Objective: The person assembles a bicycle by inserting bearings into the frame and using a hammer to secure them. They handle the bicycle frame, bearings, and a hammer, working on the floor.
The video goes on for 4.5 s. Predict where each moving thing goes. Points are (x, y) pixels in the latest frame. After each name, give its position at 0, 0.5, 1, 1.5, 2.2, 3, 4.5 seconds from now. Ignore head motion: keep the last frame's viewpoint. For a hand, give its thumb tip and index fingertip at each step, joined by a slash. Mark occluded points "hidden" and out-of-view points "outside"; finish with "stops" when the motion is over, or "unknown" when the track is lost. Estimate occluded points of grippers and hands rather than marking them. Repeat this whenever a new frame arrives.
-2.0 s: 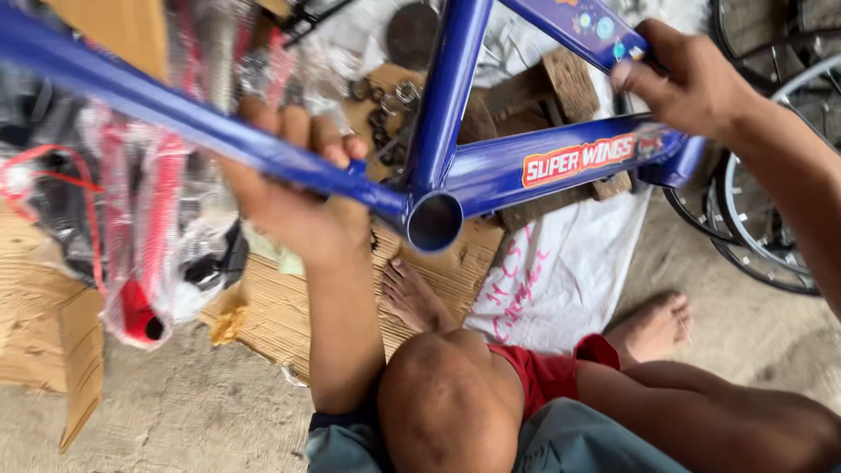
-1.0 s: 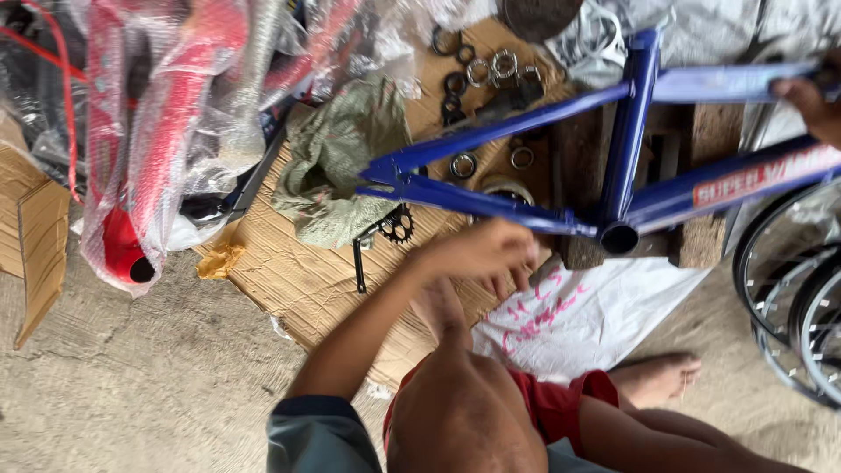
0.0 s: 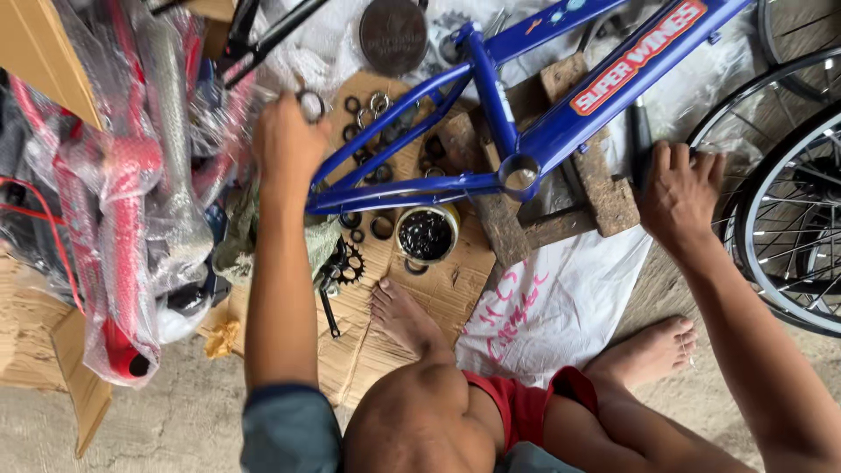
blue bicycle frame: (499, 118) (499, 118) (499, 118) (499, 118) (499, 118) (499, 118) (501, 92)
black bearing cup: (310, 105) (470, 157) (476, 142) (480, 152) (501, 149) (519, 158) hidden
claw hammer: (640, 131) (674, 136) (650, 213) (650, 207) (653, 210) (664, 208) (636, 223)
left hand: (331, 119)/(303, 99) (485, 180)/(465, 135) (486, 159)/(461, 113) (488, 172)/(465, 127) (512, 174)/(496, 132) (537, 180)/(514, 132) (322, 159)/(312, 170)
right hand: (645, 176)/(667, 151) (673, 189)/(707, 167) (635, 255)/(662, 236) (630, 239)/(652, 234) (631, 236)/(654, 230) (650, 238)/(653, 230) (679, 28)/(673, 34)

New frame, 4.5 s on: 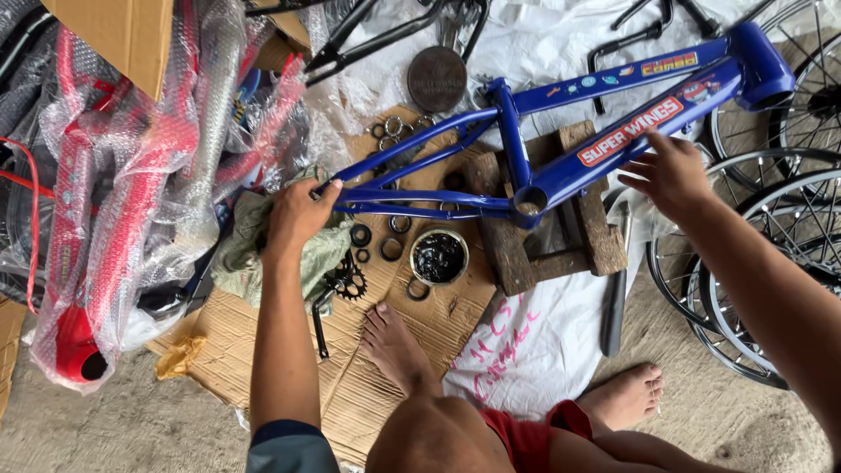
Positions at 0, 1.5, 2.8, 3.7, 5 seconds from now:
blue bicycle frame: (516, 151) (606, 67) (562, 52) (561, 56) (567, 142)
left hand: (338, 184)/(322, 195) (408, 211)/(399, 221) (418, 182)/(404, 175) (416, 183)/(411, 177) (406, 256)/(425, 256)
right hand: (652, 129)/(644, 134) outside (546, 170)/(567, 113) (547, 170)/(565, 112) (638, 216)/(640, 189)

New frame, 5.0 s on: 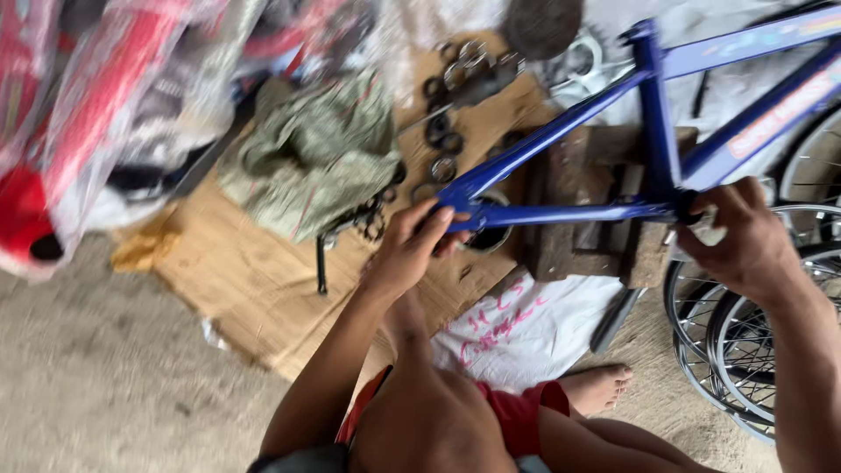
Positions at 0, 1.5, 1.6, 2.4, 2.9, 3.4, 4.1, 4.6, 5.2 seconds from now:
blue bicycle frame: (661, 138) (666, 153) (656, 164) (684, 157) (660, 165) (642, 166) (679, 150) stops
silver metal bracket with ring hole: (578, 72) (578, 72) (578, 72) (643, 51) (696, 34) outside (758, 236) (645, 198) (658, 208)
left hand: (449, 211)/(465, 215) (484, 291)/(491, 292) (478, 288)/(484, 290) (481, 290)/(472, 296) (438, 281)/(438, 284) (436, 274)/(434, 278) (535, 212)/(526, 194) (608, 195)/(601, 179) (630, 198)/(633, 164)
right hand: (682, 233)/(695, 207) (611, 32)/(621, 36) (587, 54)/(608, 46) (549, 45)/(557, 27) (704, 47)/(681, 34) outside (714, 249)/(720, 238) (630, 233)/(664, 202) (645, 233)/(679, 197)

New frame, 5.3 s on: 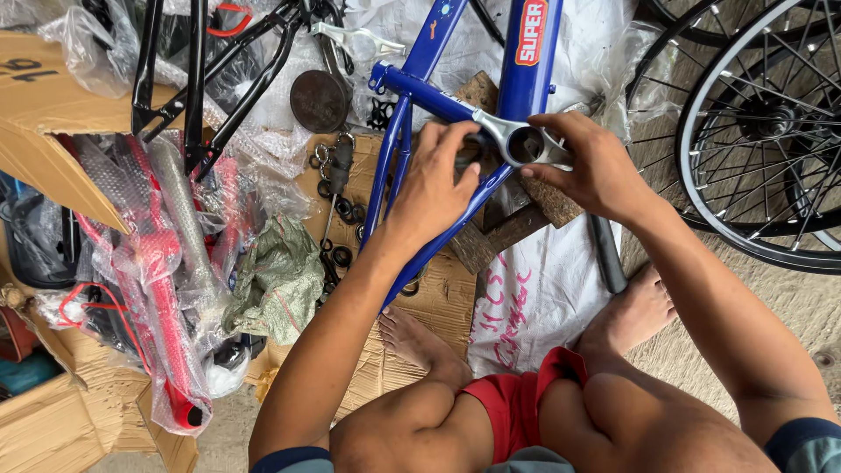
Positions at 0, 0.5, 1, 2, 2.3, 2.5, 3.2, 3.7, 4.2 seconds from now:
black bearing cup: (469, 152) (505, 137) (531, 146) (540, 134) (537, 136) (533, 142) (531, 145) (532, 145) (539, 144)
claw hammer: (605, 239) (605, 239) (605, 239) (605, 239) (605, 239) (605, 239) (599, 210) (624, 206) (675, 183)
silver metal bracket with ring hole: (522, 142) (532, 144) (546, 148) (561, 138) (559, 140) (556, 144) (553, 148) (554, 150) (567, 148)
left hand: (479, 162)/(473, 127) (505, 156)/(499, 144) (529, 145)/(523, 140) (537, 124)/(537, 103) (550, 155)/(537, 107) (544, 165)/(535, 109) (538, 172)/(531, 116) (540, 174)/(532, 121) (546, 175)/(537, 118)
right hand: (524, 176)/(529, 119) (527, 176)/(534, 118) (530, 174)/(541, 122) (539, 169)/(557, 115) (550, 164)/(556, 119) (548, 170)/(556, 123) (594, 229)/(620, 198) (615, 219)/(630, 204) (682, 225)/(711, 169)

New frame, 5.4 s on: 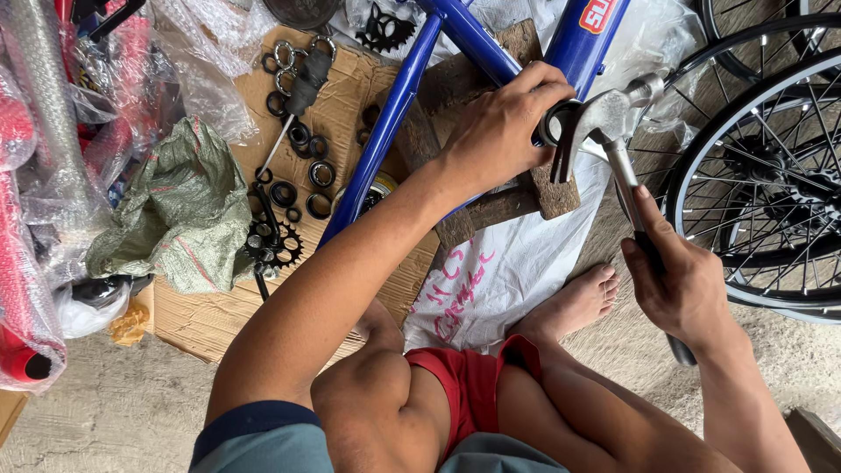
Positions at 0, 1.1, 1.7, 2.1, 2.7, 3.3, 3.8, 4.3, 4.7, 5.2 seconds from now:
blue bicycle frame: (489, 55) (489, 55) (489, 55) (489, 55) (489, 55) (481, 73) (490, 60) (505, 26) (500, 48) (515, 64)
black bearing cup: (561, 124) (563, 122) (560, 121) (560, 120) (563, 119) (497, 151) stops
claw hammer: (633, 204) (631, 206) (635, 203) (637, 210) (639, 203) (657, 205) (676, 184) (663, 194) (656, 205) (650, 206)
silver metal bracket with ring hole: (585, 142) hidden hidden hidden hidden (547, 103) (547, 103) (570, 84) (563, 95) (563, 105)
left hand: (556, 146)/(569, 93) (556, 143)/(563, 92) (567, 143)/(565, 92) (572, 135)/(576, 86) (564, 128)/(574, 87) (521, 196)/(527, 190) (583, 187)/(589, 163) (598, 52)/(570, 49) (586, 52)/(564, 44) (561, 72)/(551, 78)
right hand: (626, 244)/(643, 189) (628, 244)/(645, 190) (631, 240)/(648, 184) (637, 234)/(649, 179) (639, 233)/(654, 178) (665, 226)/(676, 172) (694, 215)/(716, 162) (681, 217)/(699, 163) (666, 230)/(683, 177) (658, 238)/(676, 184)

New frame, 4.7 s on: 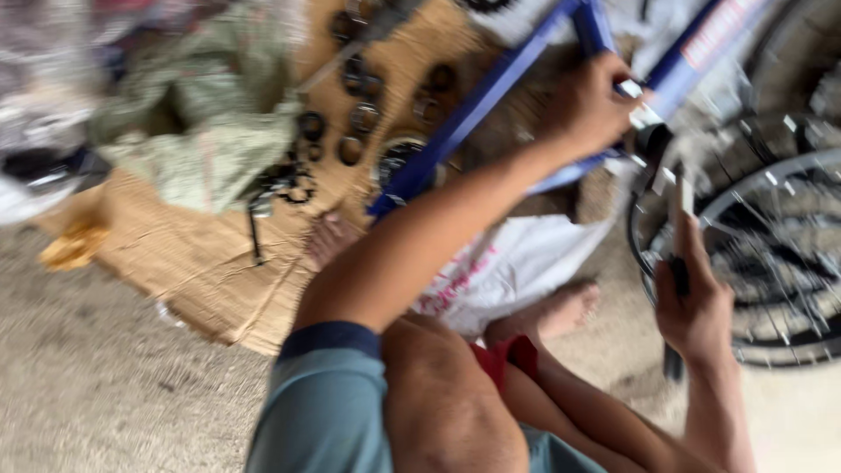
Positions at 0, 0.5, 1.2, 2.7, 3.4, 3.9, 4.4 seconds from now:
blue bicycle frame: (598, 53) (604, 72) (610, 69) (630, 98) (572, 87) (569, 86) (614, 69)
claw hammer: (681, 236) (673, 237) (733, 222) (779, 271) (678, 268) (830, 278) (704, 244)
silver metal bracket with ring hole: (641, 116) (636, 124) (650, 141) (598, 150) stops
left hand: (661, 84)/(638, 71) (628, 96)/(614, 98) (640, 92)/(623, 99) (541, 199)/(545, 183) (499, 193)/(470, 183) (498, 192)/(468, 181) (546, 166)/(514, 153)
right hand: (667, 262)/(695, 219) (660, 267)/(690, 224) (700, 262)/(731, 220) (756, 301)/(797, 260) (665, 296)/(656, 287) (767, 310)/(834, 270) (691, 279)/(728, 238)

